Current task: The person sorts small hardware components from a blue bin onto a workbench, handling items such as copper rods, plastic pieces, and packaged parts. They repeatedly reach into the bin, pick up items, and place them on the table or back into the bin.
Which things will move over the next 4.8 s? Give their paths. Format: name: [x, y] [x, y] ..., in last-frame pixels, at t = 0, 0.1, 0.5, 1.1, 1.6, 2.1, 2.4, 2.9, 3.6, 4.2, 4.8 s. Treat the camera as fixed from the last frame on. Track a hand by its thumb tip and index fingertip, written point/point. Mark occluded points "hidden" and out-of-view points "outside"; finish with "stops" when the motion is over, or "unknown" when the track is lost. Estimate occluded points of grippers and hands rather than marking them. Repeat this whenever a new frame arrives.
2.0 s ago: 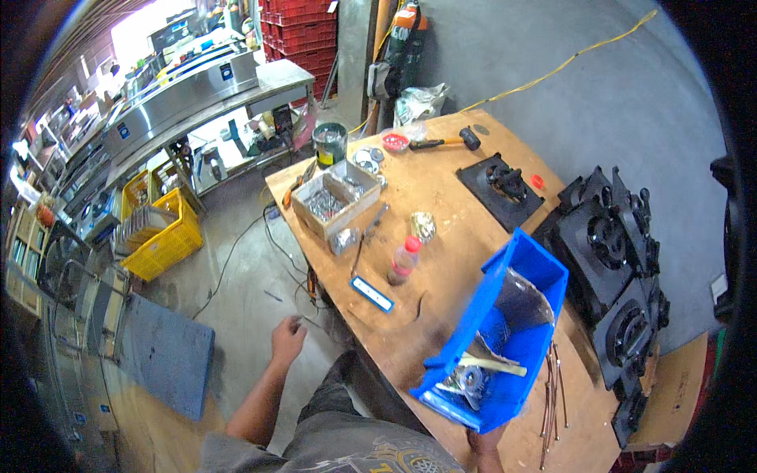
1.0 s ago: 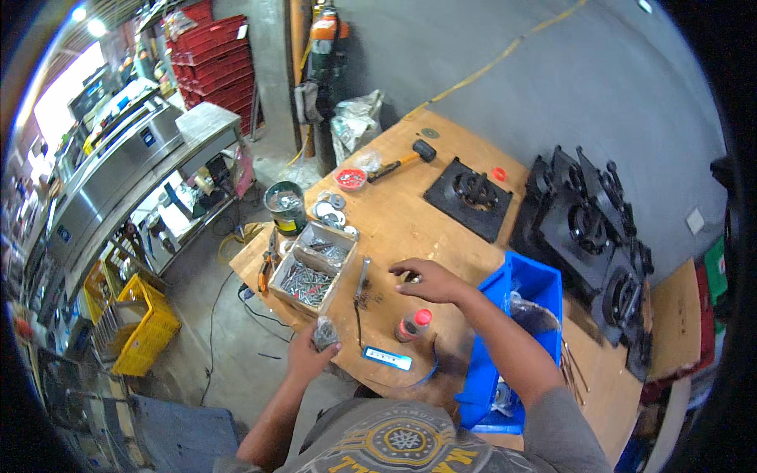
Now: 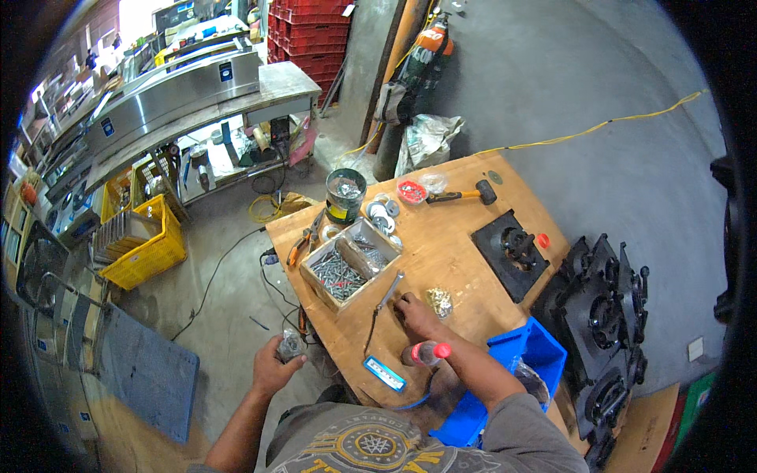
small clear bag of screws: [290, 345] [292, 346] [300, 346] [319, 333] [324, 376] [274, 411] [287, 392] [345, 412] [494, 398] [508, 386] [503, 380]
bunch of small black screws: [399, 303] [399, 303] [412, 295] [530, 395] hidden hidden hidden hidden hidden hidden hidden
left hand: [304, 359]/[289, 341] [305, 359]/[291, 342] [314, 362]/[298, 342] [337, 353]/[333, 333] [336, 398]/[316, 371] [293, 430]/[266, 410] [306, 418]/[278, 393] [368, 438]/[351, 410] [501, 419]/[513, 396] [518, 411]/[530, 389] [526, 394]/[524, 378]
right hand: [403, 315]/[394, 305] [402, 314]/[396, 304] [407, 302]/[406, 293] [514, 397]/[520, 385] [435, 311]/[433, 297] [402, 313]/[396, 302] [403, 309]/[402, 301] [514, 358]/[516, 354] [508, 409]/[517, 397] [522, 401]/[522, 397] [506, 395]/[506, 391]

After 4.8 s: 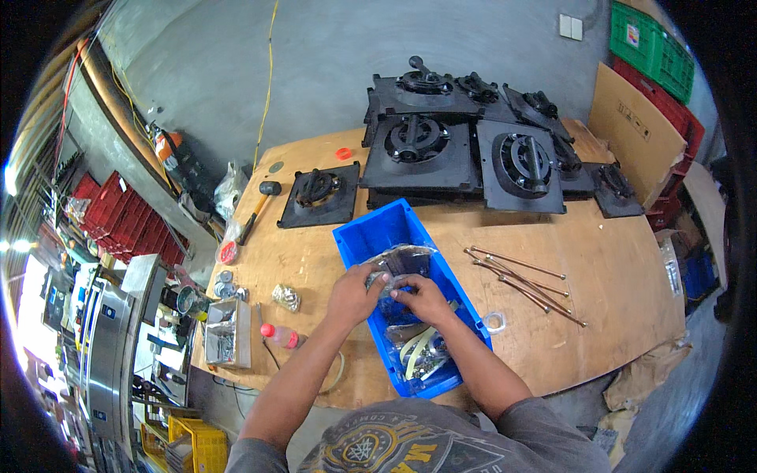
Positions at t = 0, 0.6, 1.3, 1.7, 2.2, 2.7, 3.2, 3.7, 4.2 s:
small clear bag of screws: [383, 283] [386, 281] [375, 278] [385, 289] [381, 285] [345, 305] outside outside outside
left hand: [386, 279]/[376, 269] [388, 279]/[378, 268] [372, 279]/[364, 270] [389, 287]/[382, 279] [381, 282]/[376, 274] [347, 308]/[338, 289] outside/[342, 465] outside outside
right hand: [392, 292]/[396, 287] [403, 293]/[407, 283] [410, 310]/[416, 289] [400, 296]/[401, 288] [393, 293]/[394, 291] [372, 312]/[369, 304] [412, 441]/[409, 434] [485, 410]/[485, 405] [504, 412]/[503, 407]

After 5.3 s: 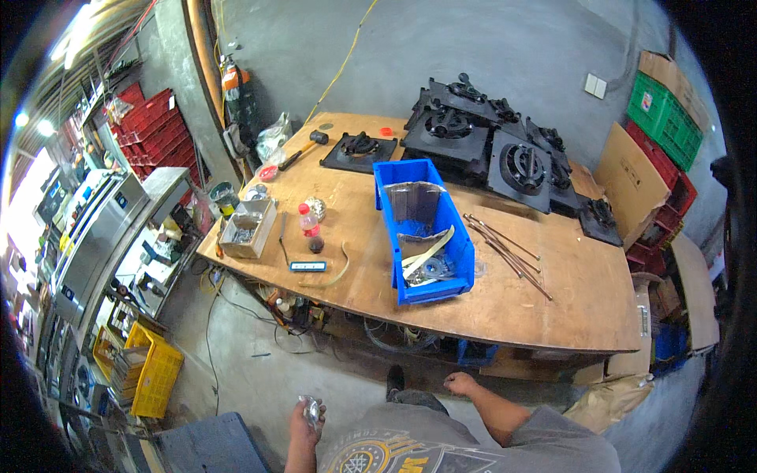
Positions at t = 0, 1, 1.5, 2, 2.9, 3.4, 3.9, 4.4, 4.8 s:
small clear bag of screws: [312, 410] [319, 368] [326, 342] hidden hidden hidden [358, 261] [347, 263] [334, 256]
left hand: [301, 400]/[309, 398] [309, 357]/[317, 361] [315, 330]/[323, 337] [344, 272]/[340, 269] [363, 269]/[369, 261] [370, 270]/[373, 265] [360, 255]/[351, 247] [351, 257]/[349, 255] [328, 255]/[326, 242]
right hand: [441, 386]/[443, 385] [423, 209]/[415, 198] [423, 210]/[416, 204] [441, 210]/[446, 204] [420, 399]/[407, 397] [444, 445]/[417, 432] [423, 449]/[409, 444] [365, 447]/[366, 449] [385, 388]/[387, 389]

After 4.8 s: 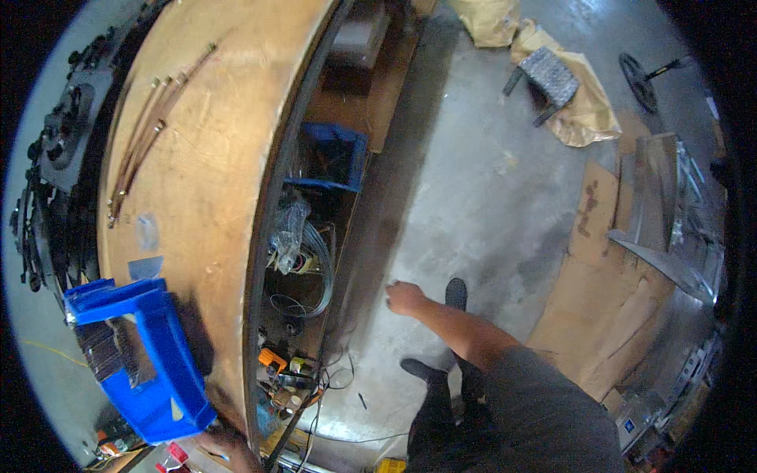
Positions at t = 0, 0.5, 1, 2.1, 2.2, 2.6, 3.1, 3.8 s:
small clear bag of screws: [207, 408] [203, 428] [199, 447] hidden hidden hidden hidden hidden
bundle of pale yellow strips and tape: [284, 251] [284, 251] [284, 251] [274, 263] [265, 260] [262, 254] [262, 257] [286, 265]
left hand: [210, 412]/[197, 410] [193, 455]/[187, 435] [192, 456]/[185, 438] [190, 452]/[184, 434] [187, 448]/[181, 431] [181, 443]/[176, 429] [187, 455]/[181, 445] [184, 449]/[181, 433]
right hand: [388, 303]/[390, 296] [296, 254]/[289, 241] [290, 212]/[288, 193] [285, 264]/[285, 243] [278, 262]/[277, 244] [267, 270]/[270, 262] [278, 270]/[281, 253] [287, 270]/[301, 259]

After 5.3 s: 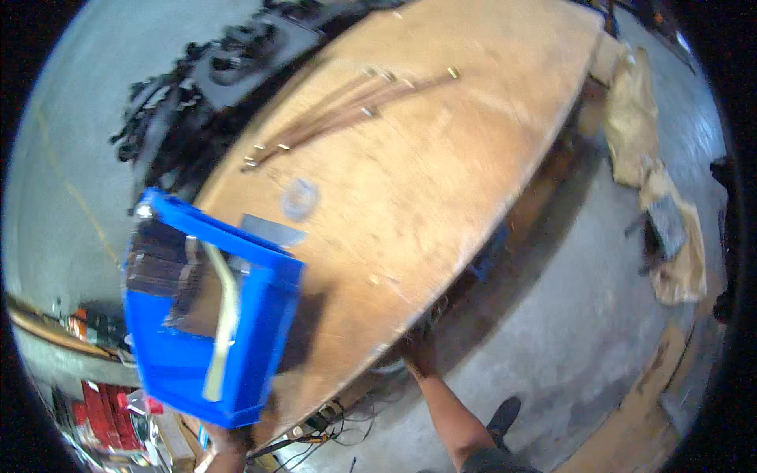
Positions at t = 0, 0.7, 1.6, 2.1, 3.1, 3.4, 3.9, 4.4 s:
small clear bag of screws: hidden [253, 392] [262, 417] [270, 417] [256, 392] [195, 363] [162, 269] [155, 280]
blue parts bin with cardboard dividers: [211, 310] [211, 310] [200, 257] [235, 250] [234, 238] [224, 246] [169, 284] [169, 284]
left hand: [216, 400]/[214, 384] [260, 392]/[251, 380] [269, 424]/[262, 402] [277, 426]/[265, 403] [257, 390]/[251, 373] [182, 357]/[198, 348] [159, 294]/[147, 259] [145, 313]/[149, 297]
right hand: [401, 345]/[407, 325] [586, 333]/[592, 313] [256, 202]/[255, 168] [300, 164]/[298, 134] [292, 164]/[290, 128] [286, 196]/[277, 163] [176, 284]/[167, 227] [185, 294]/[156, 243]

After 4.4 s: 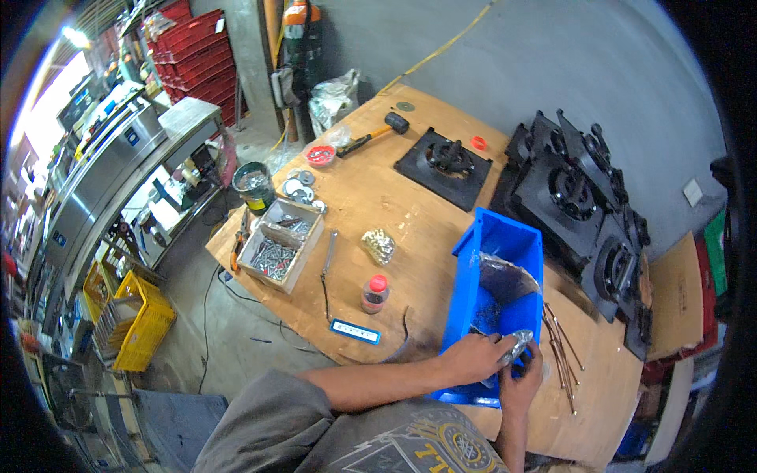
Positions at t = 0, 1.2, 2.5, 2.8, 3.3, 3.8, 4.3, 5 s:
small clear bag of screws: [516, 346] hidden hidden [465, 374] [454, 369] [510, 338] [513, 305] [503, 275]
left hand: [505, 358]/[506, 343] [486, 359]/[483, 355] [472, 353]/[466, 336] [457, 386]/[449, 378] [443, 387]/[434, 377] [515, 329]/[513, 324] [522, 297]/[516, 295] [506, 250]/[505, 263]
right hand: [507, 363]/[533, 340] [488, 365]/[495, 366] [485, 356]/[488, 350] [454, 391]/[459, 387] [449, 394]/[454, 392] [507, 357]/[517, 355] [509, 329]/[521, 317] [499, 311]/[510, 301]

